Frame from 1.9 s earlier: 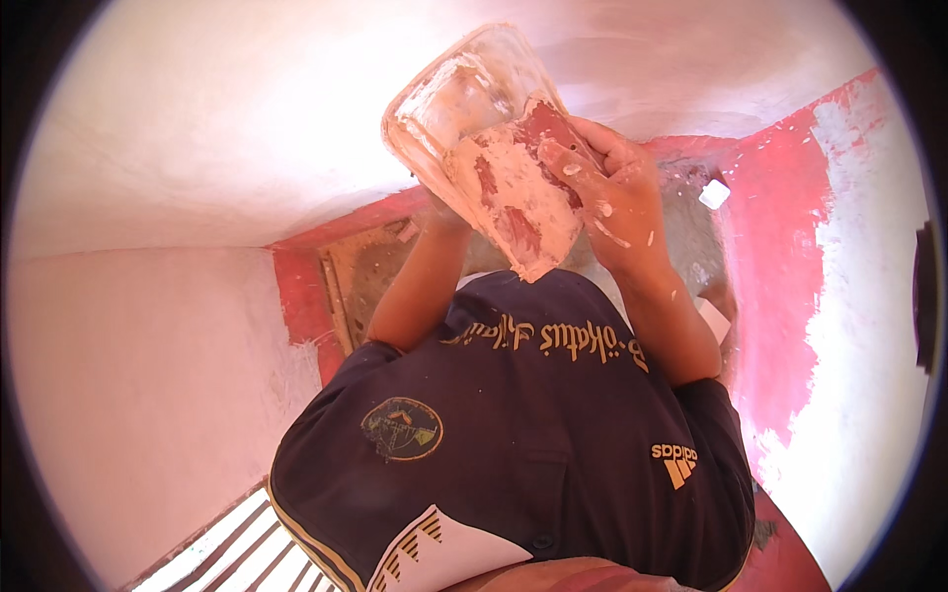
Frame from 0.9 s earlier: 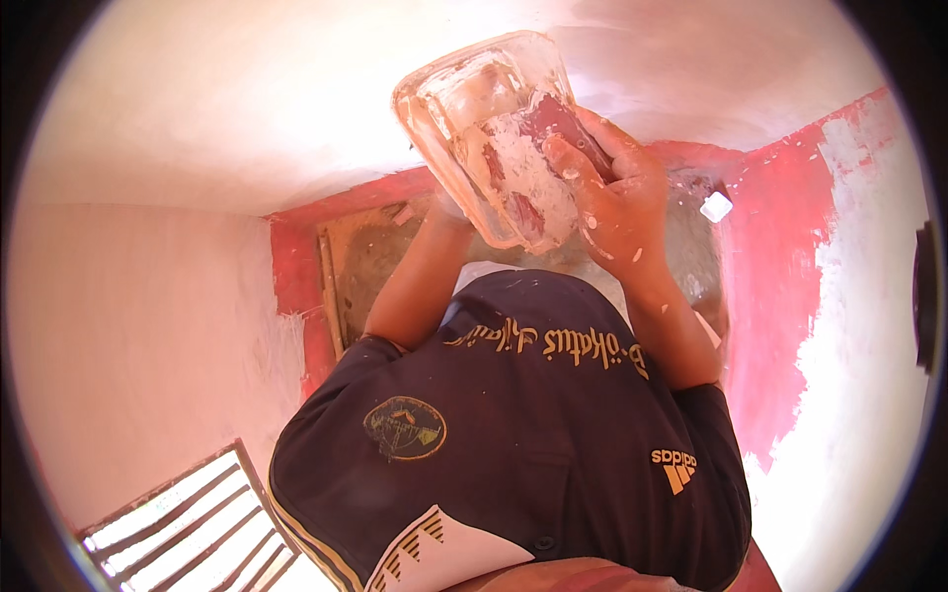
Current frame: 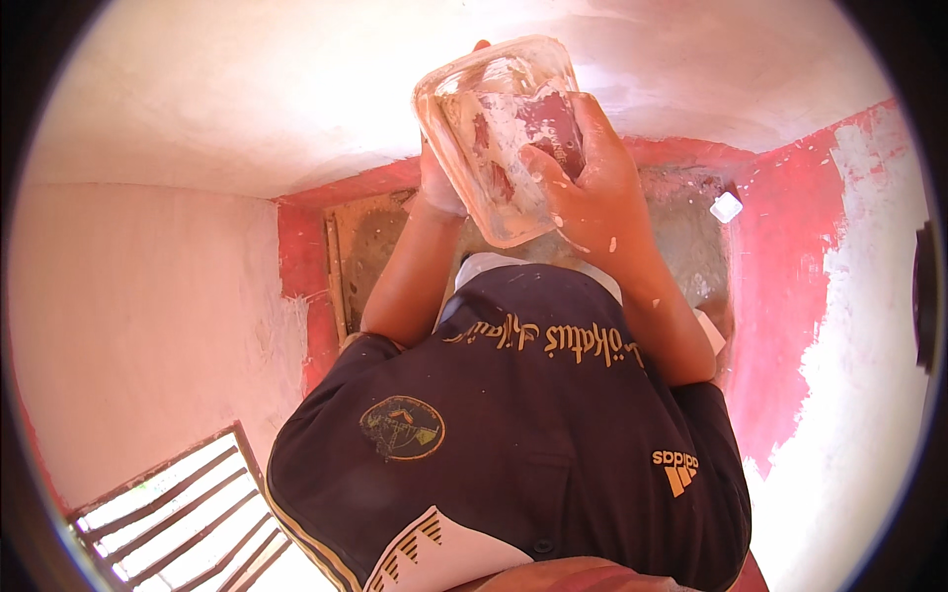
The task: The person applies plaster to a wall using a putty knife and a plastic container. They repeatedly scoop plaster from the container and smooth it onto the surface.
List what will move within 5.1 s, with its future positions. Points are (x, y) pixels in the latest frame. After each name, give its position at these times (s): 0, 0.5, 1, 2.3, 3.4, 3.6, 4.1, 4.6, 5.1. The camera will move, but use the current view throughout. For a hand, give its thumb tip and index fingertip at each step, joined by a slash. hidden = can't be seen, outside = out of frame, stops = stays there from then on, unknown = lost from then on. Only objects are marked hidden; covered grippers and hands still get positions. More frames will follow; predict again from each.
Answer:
clear plastic plaster container: (499, 133) (507, 135) (527, 156) (396, 122) (387, 139) (403, 143) (438, 137) (437, 120) (432, 128)
red plaster-covered putty knife: (521, 144) (520, 140) (537, 157) (451, 124) (393, 131) (405, 135) (611, 107) (675, 74) (571, 42)
left hand: (425, 98)/(480, 54) (430, 97)/(487, 56) (447, 101)/(519, 69) (356, 86)/(429, 58) (336, 98)/(403, 77) (349, 103)/(411, 87) (393, 111)/(442, 104) (385, 103)/(428, 90) (379, 108)/(420, 100)
right hand: (536, 155)/(548, 114) (533, 152)/(546, 98) (550, 159)/(564, 106) (446, 120)/(466, 85) (398, 127)/(415, 97) (412, 132)/(431, 101) (624, 117)/(640, 106) (673, 76)/(677, 73) (581, 59)/(594, 42)

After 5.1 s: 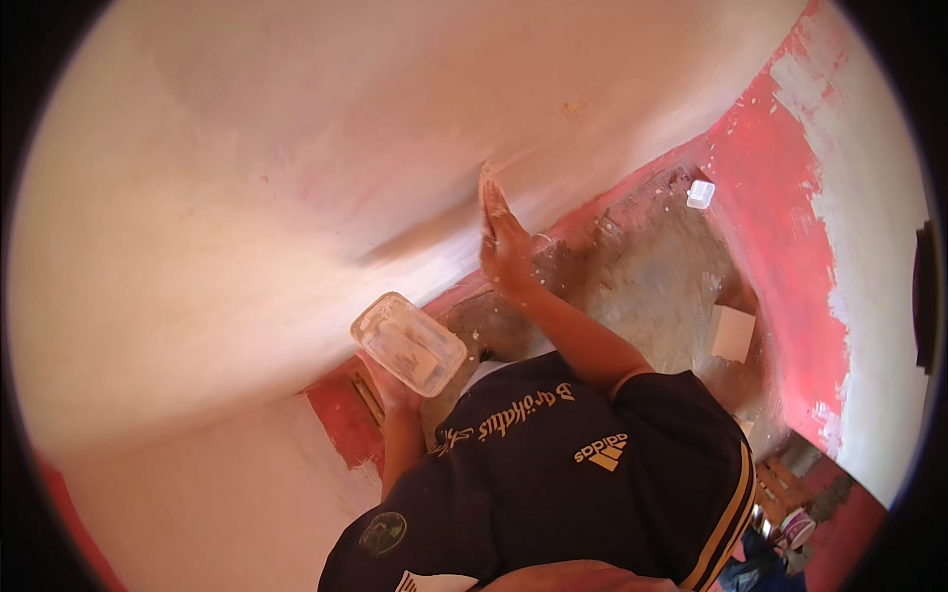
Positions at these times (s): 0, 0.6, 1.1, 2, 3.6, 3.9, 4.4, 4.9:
clear plastic plaster container: (409, 343) (384, 344) (380, 345) (408, 335) (358, 368) (358, 368) (350, 374) (348, 372)
red plaster-covered putty knife: (487, 197) (548, 170) (580, 175) (530, 194) (625, 141) (430, 247) (446, 213) (472, 184)
left hand: (355, 352)/(383, 318) (335, 346)/(366, 318) (330, 346)/(361, 317) (349, 344)/(381, 308) (311, 369)/(340, 341) (309, 373)/(340, 343) (305, 380)/(335, 346) (302, 379)/(329, 347)
right hand: (506, 210)/(509, 182) (562, 187)/(558, 172) (574, 192)/(567, 185) (546, 196)/(539, 185) (611, 156)/(605, 154) (459, 247)/(459, 247) (461, 237)/(462, 224) (475, 216)/(476, 199)

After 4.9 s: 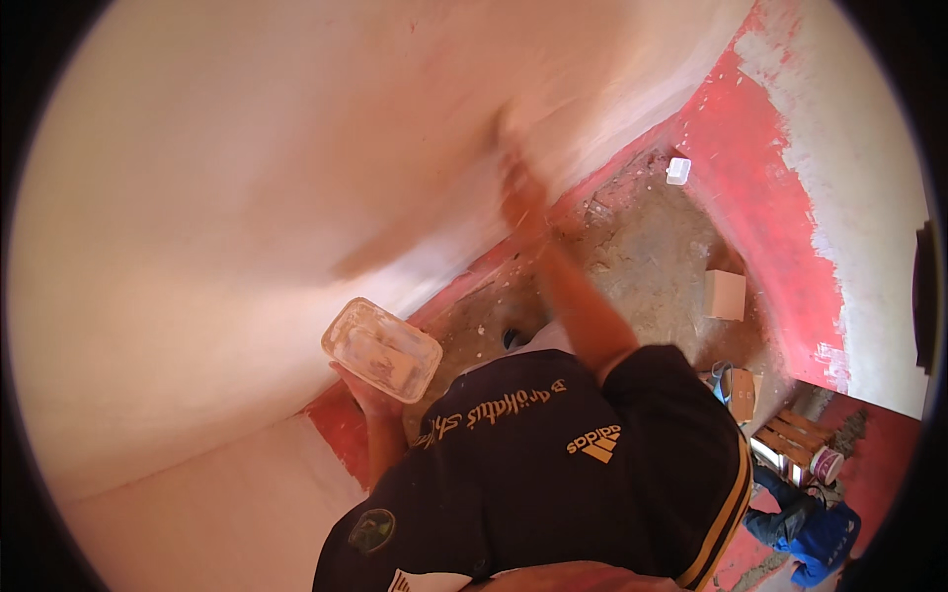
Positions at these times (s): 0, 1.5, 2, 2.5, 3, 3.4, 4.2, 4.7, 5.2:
clear plastic plaster container: (382, 349) (382, 349) (387, 348) (391, 342) (394, 345) (404, 351) (508, 294) (521, 279) (483, 298)
red plaster-covered putty knife: (510, 136) (643, 87) (618, 116) (451, 230) (514, 126) (622, 105) (632, 63) (652, 57) (658, 64)
left hand: (328, 363)/(357, 324) (327, 361)/(356, 323) (330, 356)/(362, 322) (335, 350)/(367, 316) (341, 356)/(371, 314) (354, 368)/(379, 322) (454, 310)/(474, 270) (472, 295)/(488, 255) (428, 318)/(449, 273)
right hand: (516, 166)/(513, 152) (630, 104)/(617, 103) (621, 141)/(614, 132) (490, 215)/(482, 208) (518, 147)/(523, 126) (620, 123)/(614, 109) (626, 91)/(621, 82) (641, 83)/(635, 76) (649, 77)/(644, 72)

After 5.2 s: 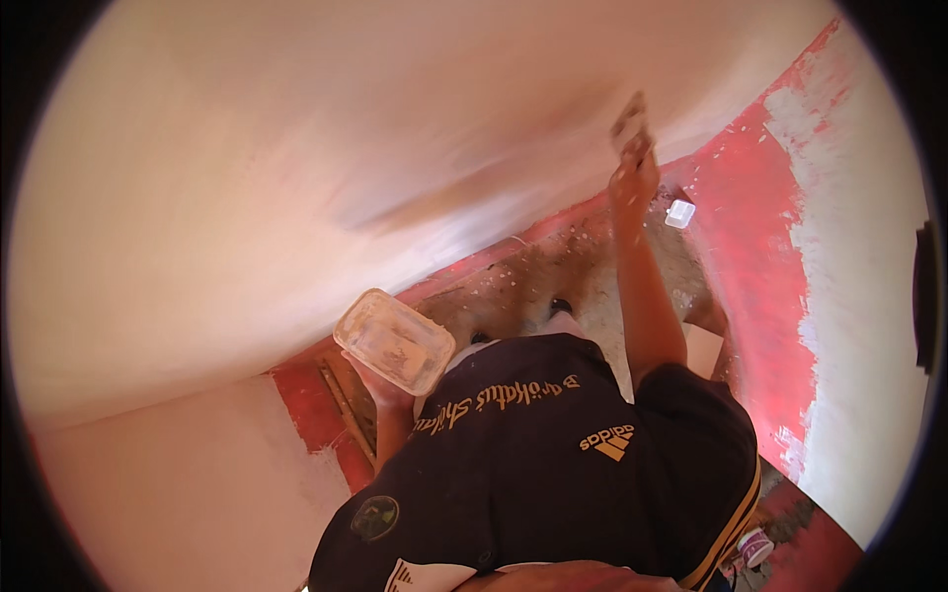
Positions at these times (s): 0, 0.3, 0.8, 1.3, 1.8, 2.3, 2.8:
clear plastic plaster container: (394, 342) (366, 343) (341, 348) (355, 325) (332, 338) (336, 347) (353, 359)
red plaster-covered putty knife: (633, 127) (425, 220) (455, 200) (422, 280) (377, 344) (391, 369) (431, 372)
left hand: (342, 353)/(371, 314) (315, 352)/(344, 317) (295, 351)/(322, 323) (302, 322)/(336, 296) (283, 337)/(316, 302) (290, 358)/(320, 319) (306, 373)/(328, 332)
right hand: (614, 143)/(614, 133) (442, 238)/(447, 213) (453, 232)/(458, 217) (439, 305)/(438, 280) (394, 355)/(372, 344) (411, 376)/(388, 367) (442, 376)/(425, 364)

